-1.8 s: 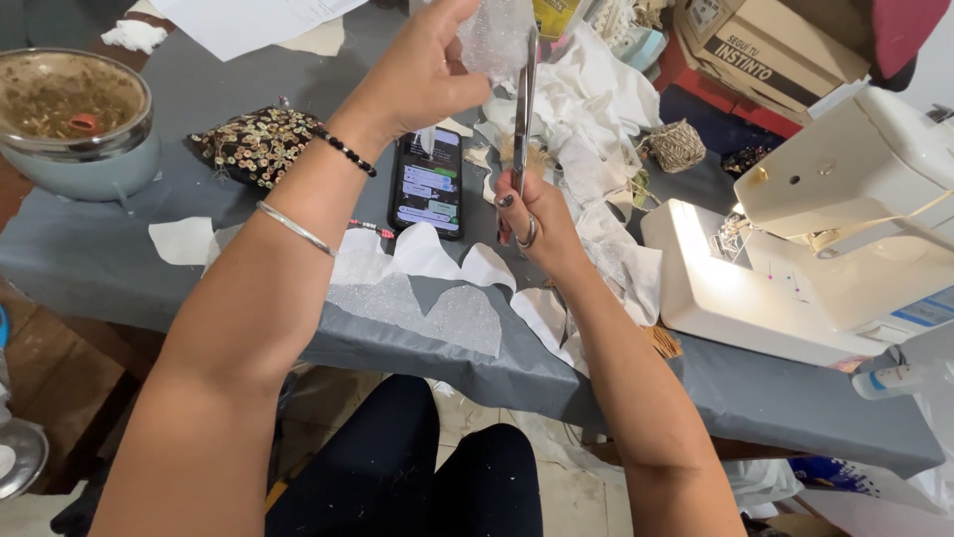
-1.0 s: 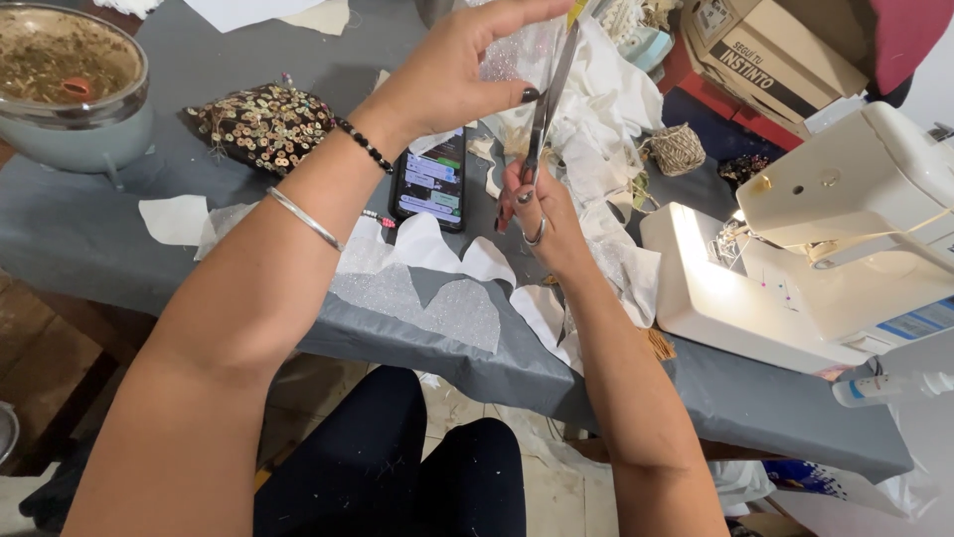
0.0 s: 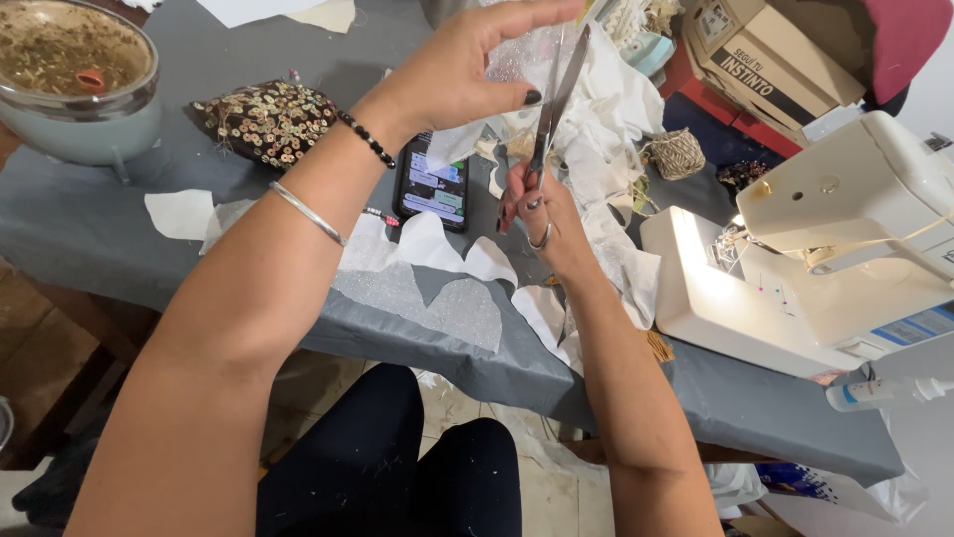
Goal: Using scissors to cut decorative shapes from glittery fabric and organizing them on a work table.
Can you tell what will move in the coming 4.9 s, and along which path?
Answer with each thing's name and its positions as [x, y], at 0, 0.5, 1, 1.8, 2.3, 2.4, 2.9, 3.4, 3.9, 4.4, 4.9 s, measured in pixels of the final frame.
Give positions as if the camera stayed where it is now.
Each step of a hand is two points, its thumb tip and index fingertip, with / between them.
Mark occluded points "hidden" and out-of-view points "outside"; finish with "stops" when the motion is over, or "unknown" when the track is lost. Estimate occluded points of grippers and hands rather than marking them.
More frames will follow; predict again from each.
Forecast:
metal scissors: [540, 145] [542, 140] [599, 248] [601, 497] [591, 497] [588, 499] [574, 515] [567, 520] [560, 525] outside [559, 535]
folded piece of glittery white fabric: [522, 63] [520, 56] [574, 162] [620, 426] [607, 436] [598, 434] [579, 436] [572, 444] [568, 445] [573, 456] [566, 454]
left hand: [529, 84]/[580, 9] [525, 79]/[576, 3] [573, 201]/[649, 106] [569, 454]/[693, 405] [554, 463]/[678, 418] [556, 467]/[669, 408] [548, 456]/[641, 417] [542, 467]/[636, 428] [528, 472]/[633, 435] [534, 484]/[636, 441] [522, 477]/[631, 442]
right hand: [534, 191]/[519, 202] [524, 189]/[523, 205] [609, 315]/[566, 309] outside/[555, 530] outside outside outside outside outside outside outside

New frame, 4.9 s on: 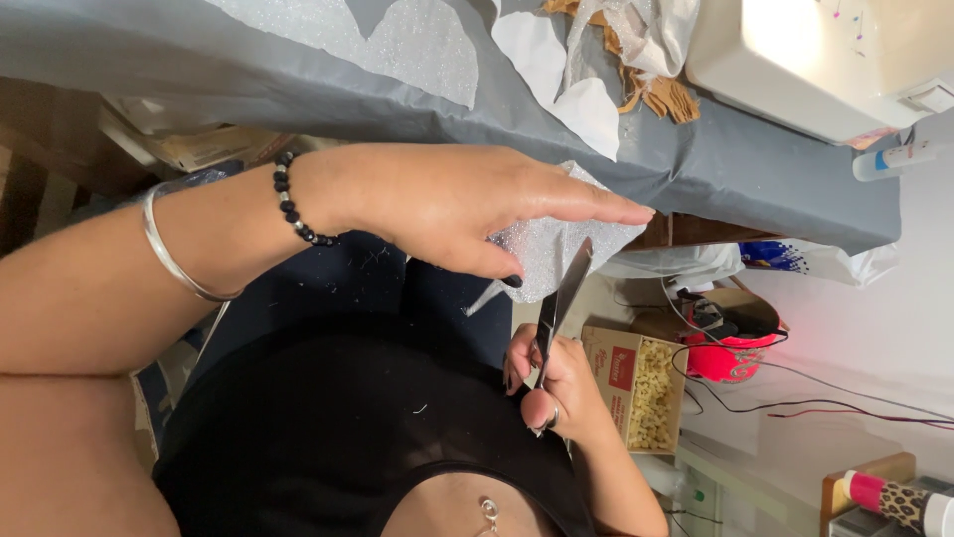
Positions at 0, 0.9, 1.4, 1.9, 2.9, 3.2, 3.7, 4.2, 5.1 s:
metal scissors: [549, 319] [544, 326] [541, 321] [537, 322] [528, 331] [537, 324] [551, 327] [555, 325] [574, 332]
folded piece of glittery white fabric: [560, 239] [534, 252] [523, 265] [518, 270] [540, 241] [550, 233] [576, 226] [569, 210] [595, 246]
left hand: [507, 267]/[644, 219] [483, 259]/[618, 241] [481, 278]/[616, 261] [479, 292]/[608, 267] [519, 308]/[609, 240] [567, 236]/[621, 223] [542, 252]/[615, 203] [557, 241]/[607, 179] [588, 280]/[617, 213]
right hand: [543, 409]/[527, 379] [537, 414]/[541, 392] [548, 414]/[537, 384] [545, 418]/[542, 388] [541, 420]/[537, 389] [530, 408]/[546, 386] [574, 412]/[538, 379] [539, 412]/[553, 387] [582, 398]/[547, 373]

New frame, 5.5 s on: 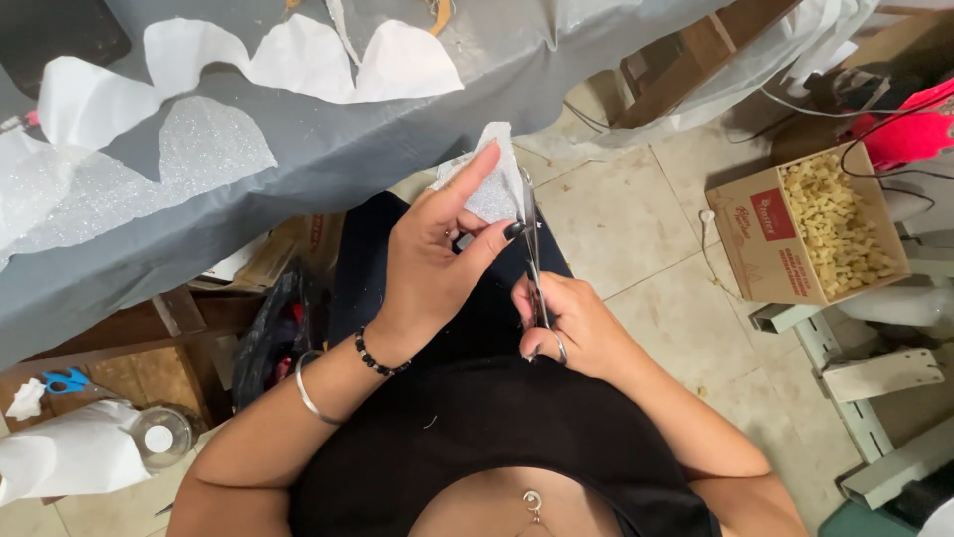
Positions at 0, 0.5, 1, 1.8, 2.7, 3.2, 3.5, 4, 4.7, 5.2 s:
metal scissors: [534, 265] [523, 264] [521, 262] [521, 268] [529, 268] [530, 266] [527, 272] [530, 275] [526, 279] [512, 287]
folded piece of glittery white fabric: [489, 182] [482, 189] [474, 185] [476, 196] [465, 188] [447, 182] [448, 180] [466, 202] [434, 205] [416, 237]
left hand: [502, 227]/[494, 152] [493, 228]/[483, 161] [492, 229]/[464, 164] [492, 250]/[471, 170] [469, 252]/[458, 156] [454, 244]/[453, 147] [453, 220]/[454, 148] [464, 251]/[474, 163] [421, 257]/[448, 157] [407, 284]/[442, 181]
right hand: [524, 343]/[530, 319] [526, 348]/[521, 320] [521, 337]/[521, 321] [525, 352]/[521, 323] [522, 346]/[531, 322] [526, 346]/[535, 326] [527, 362]/[531, 328] [528, 361]/[530, 328] [519, 359]/[537, 334] [515, 380]/[524, 338]

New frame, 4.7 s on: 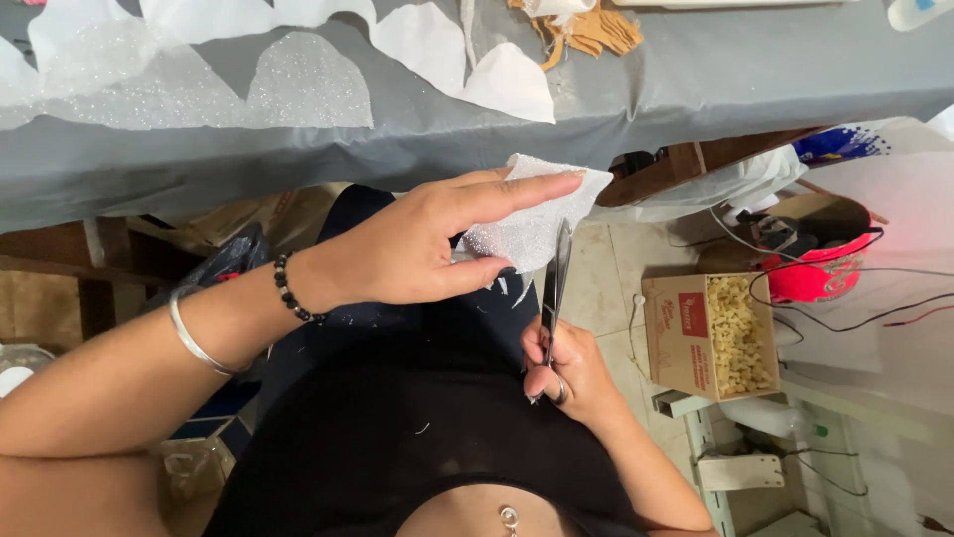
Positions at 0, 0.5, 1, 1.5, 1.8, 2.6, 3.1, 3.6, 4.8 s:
metal scissors: [550, 309] [545, 312] [543, 310] [542, 308] [540, 310] [538, 306] [537, 301] [534, 302] [515, 338]
folded piece of glittery white fabric: [534, 218] [514, 241] [494, 250] [472, 251] [469, 240] [478, 250] [475, 251] [468, 255] [449, 295]
left hand: [496, 260]/[571, 182] [477, 282]/[572, 200] [459, 285]/[557, 212] [428, 283]/[542, 209] [450, 285]/[537, 208] [464, 284]/[550, 214] [457, 284]/[542, 211] [451, 291]/[535, 204] [492, 256]/[505, 292]
right hand: [536, 380]/[540, 363] [542, 397]/[533, 363] [538, 393]/[536, 365] [538, 384]/[552, 364] [548, 396]/[552, 366] [551, 397]/[547, 364] [545, 385]/[547, 358] [547, 389]/[545, 360] [532, 420]/[543, 377]

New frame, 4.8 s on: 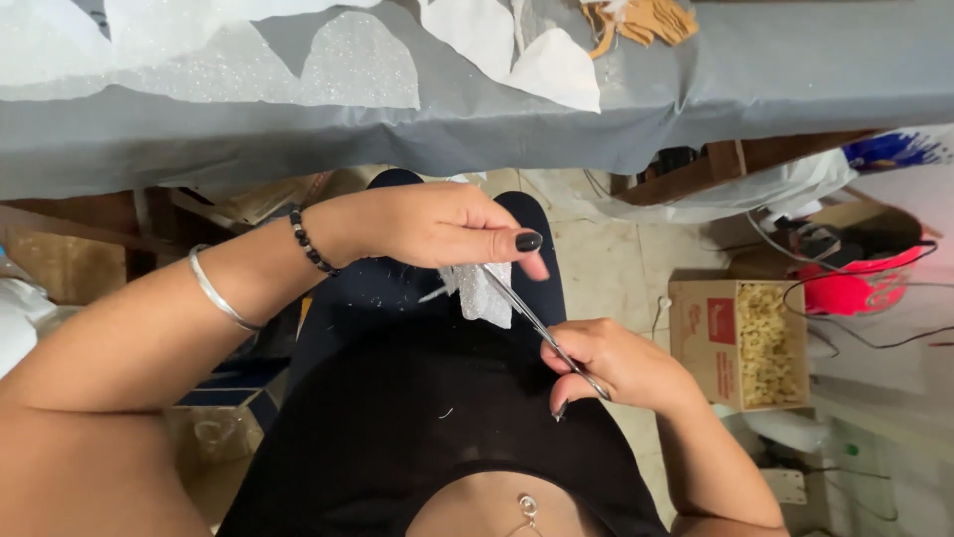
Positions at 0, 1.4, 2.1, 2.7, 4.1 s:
metal scissors: [543, 330] [587, 312] [575, 292] [570, 286] [566, 280]
folded piece of glittery white fabric: [483, 280] [571, 181] [589, 187] [590, 193] [568, 186]
left hand: [529, 243]/[538, 281] [557, 223]/[594, 145] [583, 232]/[605, 150] [589, 237]/[589, 153] [570, 237]/[560, 158]
right hand: [556, 412]/[568, 370] [598, 407]/[587, 364] [561, 378]/[553, 334] [538, 358]/[543, 324] [535, 353]/[541, 331]

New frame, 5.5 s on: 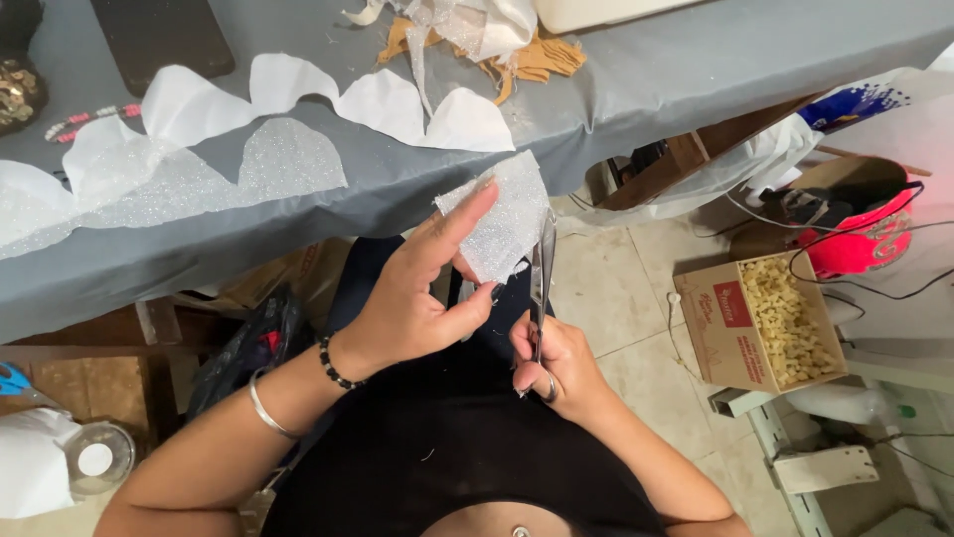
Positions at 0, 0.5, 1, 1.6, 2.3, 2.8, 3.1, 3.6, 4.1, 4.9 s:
metal scissors: [538, 300] [537, 303] [533, 305] [535, 304] [529, 311] [522, 316] [520, 318] [508, 328] [506, 323] [500, 327]
folded piece of glittery white fabric: [499, 219] [493, 215] [488, 218] [494, 218] [474, 231] [457, 256] [439, 262] [424, 276] [412, 291] [405, 303]
left hand: [495, 288]/[493, 189] [449, 288]/[497, 187] [482, 255]/[492, 190] [483, 264]/[504, 186] [451, 275]/[494, 187] [433, 301]/[487, 210] [412, 301]/[474, 204] [392, 315]/[470, 221] [386, 319]/[464, 236] [368, 335]/[458, 237]
right hand: [519, 392]/[521, 359] [524, 379]/[531, 362] [524, 393]/[523, 358] [525, 382]/[528, 357] [529, 399]/[528, 366] [519, 398]/[526, 367] [520, 396]/[531, 374] [519, 412]/[525, 380] stops

